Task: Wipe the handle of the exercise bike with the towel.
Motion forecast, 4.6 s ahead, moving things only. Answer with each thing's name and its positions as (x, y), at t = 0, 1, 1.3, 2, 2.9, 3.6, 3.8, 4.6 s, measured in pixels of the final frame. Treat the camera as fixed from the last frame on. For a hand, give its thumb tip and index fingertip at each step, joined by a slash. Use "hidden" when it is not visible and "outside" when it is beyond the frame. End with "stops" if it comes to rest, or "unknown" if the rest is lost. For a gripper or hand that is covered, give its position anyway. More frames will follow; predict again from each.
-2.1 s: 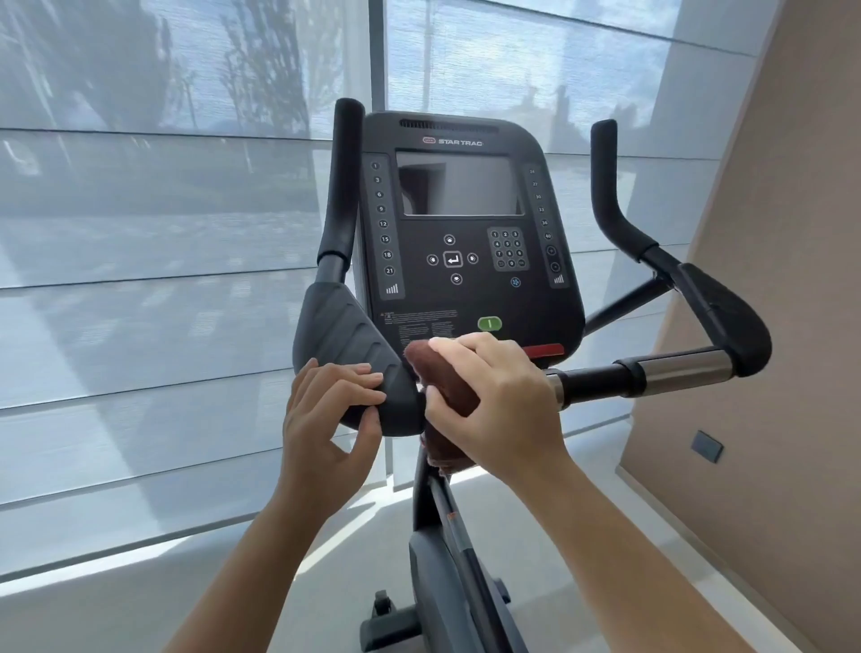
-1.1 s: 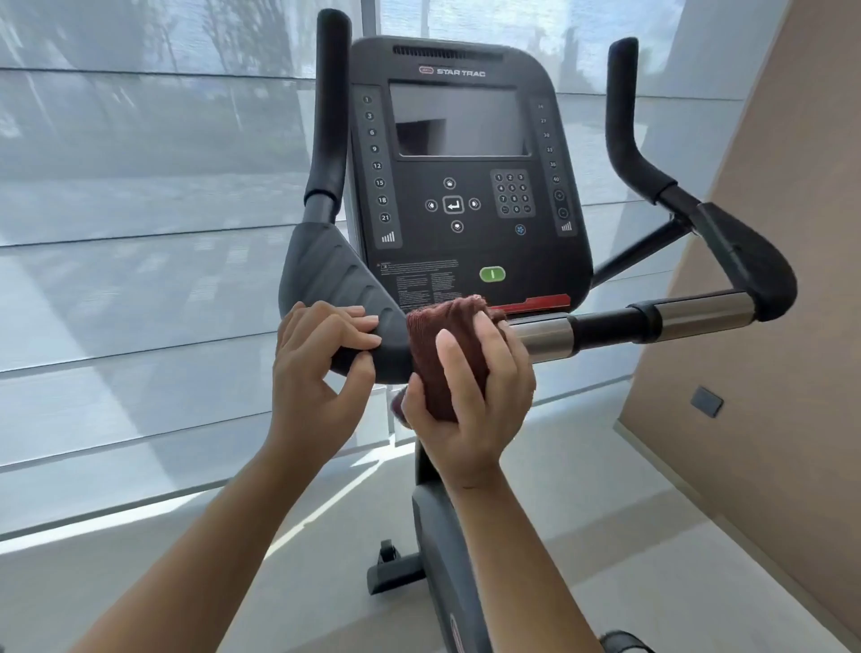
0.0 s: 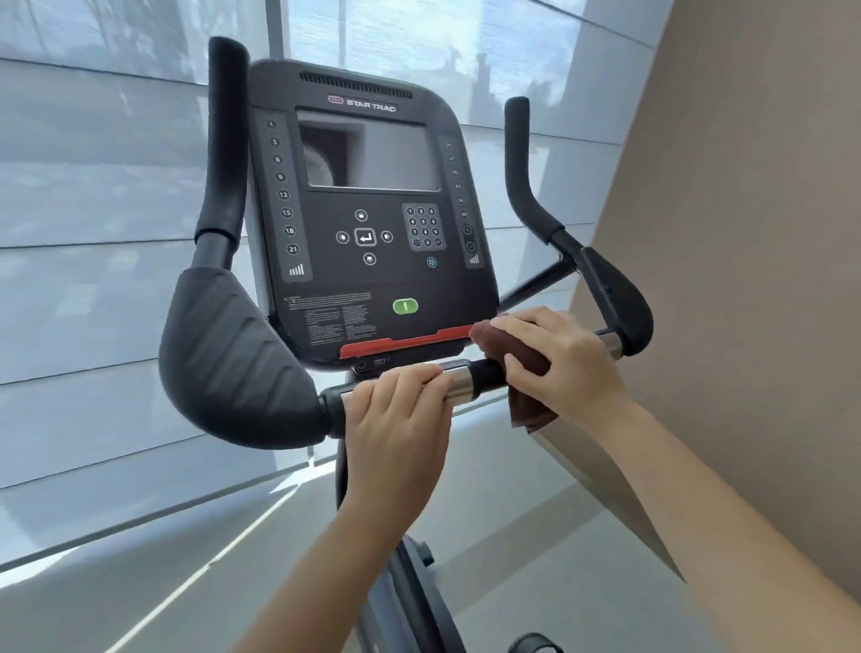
brown towel: (521, 366) (519, 369) (516, 376) (595, 348) (585, 340) (583, 350) (599, 360) (615, 354)
left hand: (439, 400)/(440, 382) (439, 387)/(437, 382) (437, 392)/(439, 381) (520, 375)/(523, 355) (522, 372)/(526, 356) (524, 373)/(531, 357) stops
right hand: (507, 352)/(497, 316) (509, 361)/(523, 338) (500, 375)/(518, 357) (594, 331)/(593, 306) (570, 315)/(556, 299) (580, 351)/(593, 328) (596, 358)/(624, 344) (606, 346)/(635, 330)

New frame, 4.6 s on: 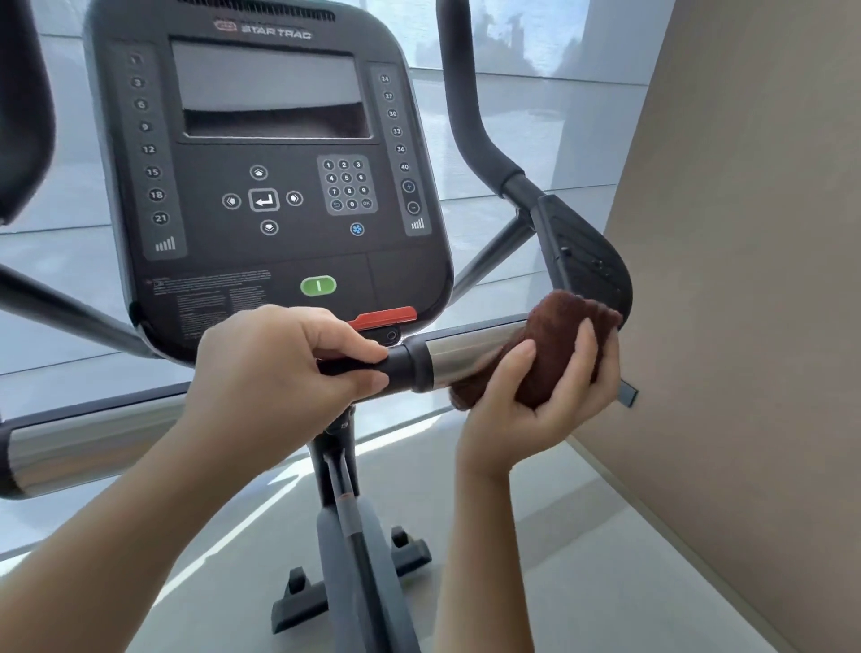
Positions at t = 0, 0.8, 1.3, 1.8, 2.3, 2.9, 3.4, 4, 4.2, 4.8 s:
brown towel: (549, 347) (422, 371) outside hidden hidden hidden hidden outside outside (819, 361)
left hand: (390, 379)/(395, 359) (265, 437)/(282, 405) outside unknown
right hand: (536, 335)/(580, 309) (397, 361)/(425, 310) outside/(230, 568) unknown

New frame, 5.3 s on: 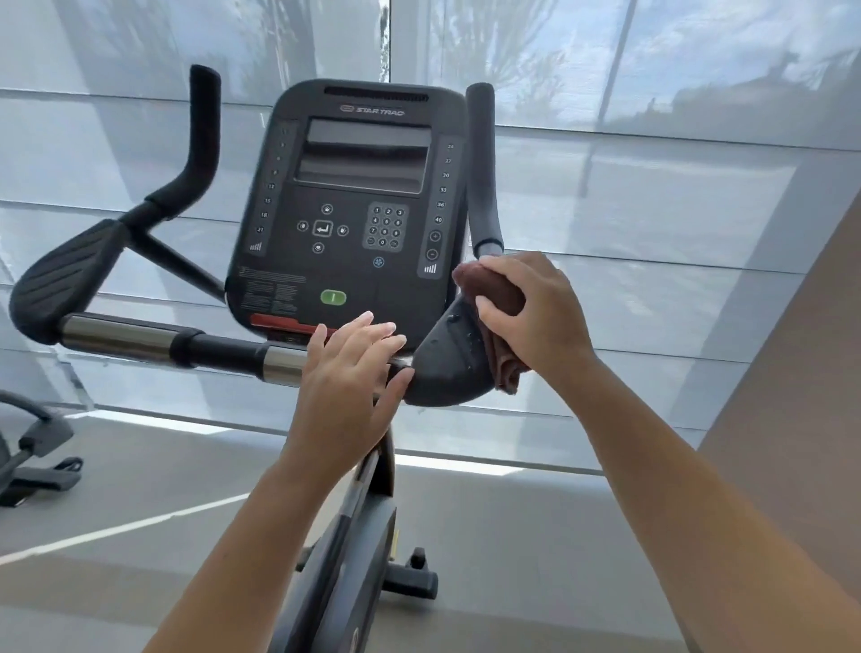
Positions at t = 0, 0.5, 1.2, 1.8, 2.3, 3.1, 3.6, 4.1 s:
brown towel: (494, 307) (489, 359) (466, 343) (455, 335) (490, 312) (474, 372) (483, 308) (484, 431)
right hand: (481, 299)/(478, 259) (478, 361)/(465, 315) (457, 343)/(423, 308) (442, 326)/(412, 292) (489, 304)/(461, 258) (474, 396)/(445, 344) (474, 314)/(447, 277) (455, 438)/(471, 373)

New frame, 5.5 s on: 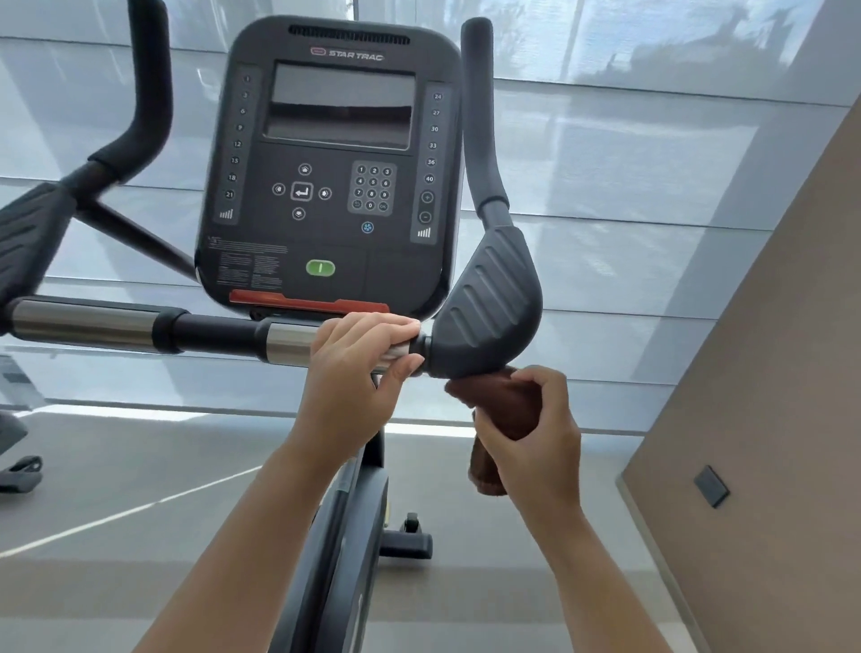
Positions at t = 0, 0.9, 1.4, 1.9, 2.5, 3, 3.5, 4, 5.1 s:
brown towel: (502, 416) (529, 287) (539, 252) (568, 275) (528, 79) (525, 194) (492, 65) (518, 148) (527, 201)
left hand: (411, 356)/(410, 334) (415, 347)/(414, 335) (413, 345)/(414, 335) (426, 329)/(431, 324) (487, 196)/(474, 164) (481, 202)/(477, 168) (476, 210)/(476, 179) (481, 205)/(478, 180) (480, 204)/(473, 189)
right hand: (474, 415)/(507, 384) (513, 297)/(510, 254) (521, 250)/(529, 222) (549, 264)/(564, 230) (513, 78)/(530, 49) (507, 196)/(515, 169) (475, 74)/(489, 29) (503, 158)/(497, 118) (505, 210)/(500, 165)

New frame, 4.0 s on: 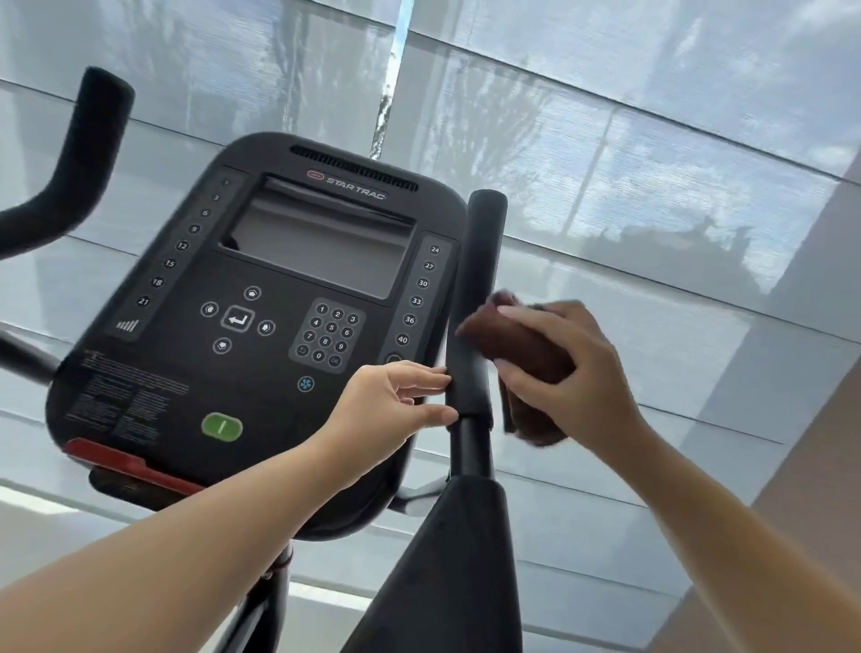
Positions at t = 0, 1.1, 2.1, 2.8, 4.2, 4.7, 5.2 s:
brown towel: (518, 358) (520, 452) (520, 396) (505, 330) (496, 303) (478, 271) (475, 237)
left hand: (455, 413)/(458, 378) (454, 413)/(449, 385) (464, 388)/(462, 359) (479, 392)/(471, 358) (457, 387)/(473, 351) (462, 378)/(451, 356) (465, 376)/(463, 351)
right hand: (495, 366)/(495, 313) (485, 450)/(487, 391) (503, 391)/(523, 349) (493, 330)/(505, 293) (494, 299)/(500, 262) (488, 269)/(477, 232) (491, 223)/(477, 192)

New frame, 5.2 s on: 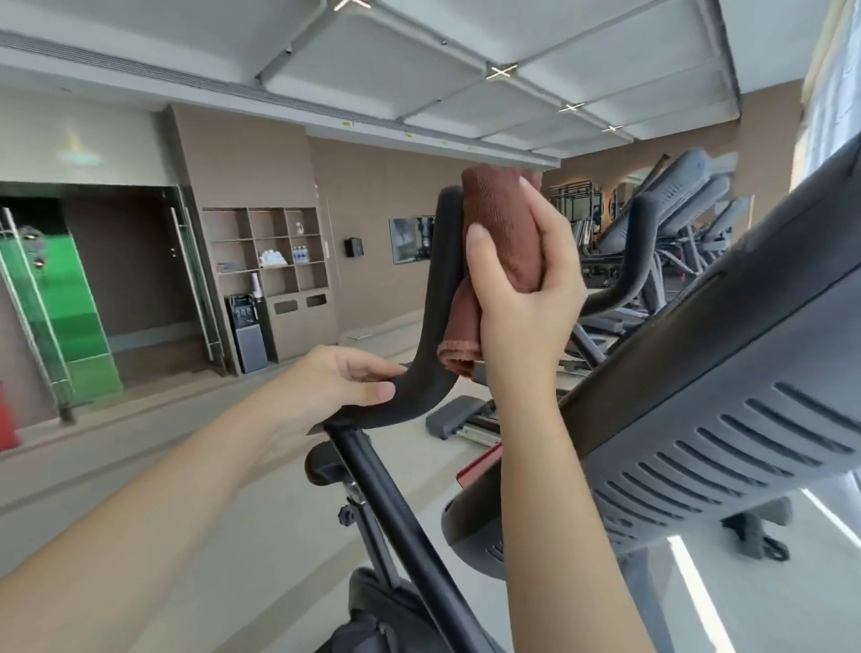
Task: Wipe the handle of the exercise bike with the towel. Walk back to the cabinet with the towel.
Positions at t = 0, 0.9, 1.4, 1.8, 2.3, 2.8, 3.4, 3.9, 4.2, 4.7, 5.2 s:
brown towel: (496, 253) hidden hidden hidden (486, 314) (393, 455) (157, 472) (155, 441) (183, 404) (184, 386) (186, 354)
left hand: (396, 391)/(410, 372) (393, 394)/(410, 375) (383, 396)/(415, 372) (390, 394)/(407, 369) (390, 392)/(404, 360) (342, 425)/(349, 394) (95, 484)/(108, 474) (111, 452)/(117, 449) (148, 408)/(151, 410) (159, 386)/(160, 389) (166, 354)/(168, 356)

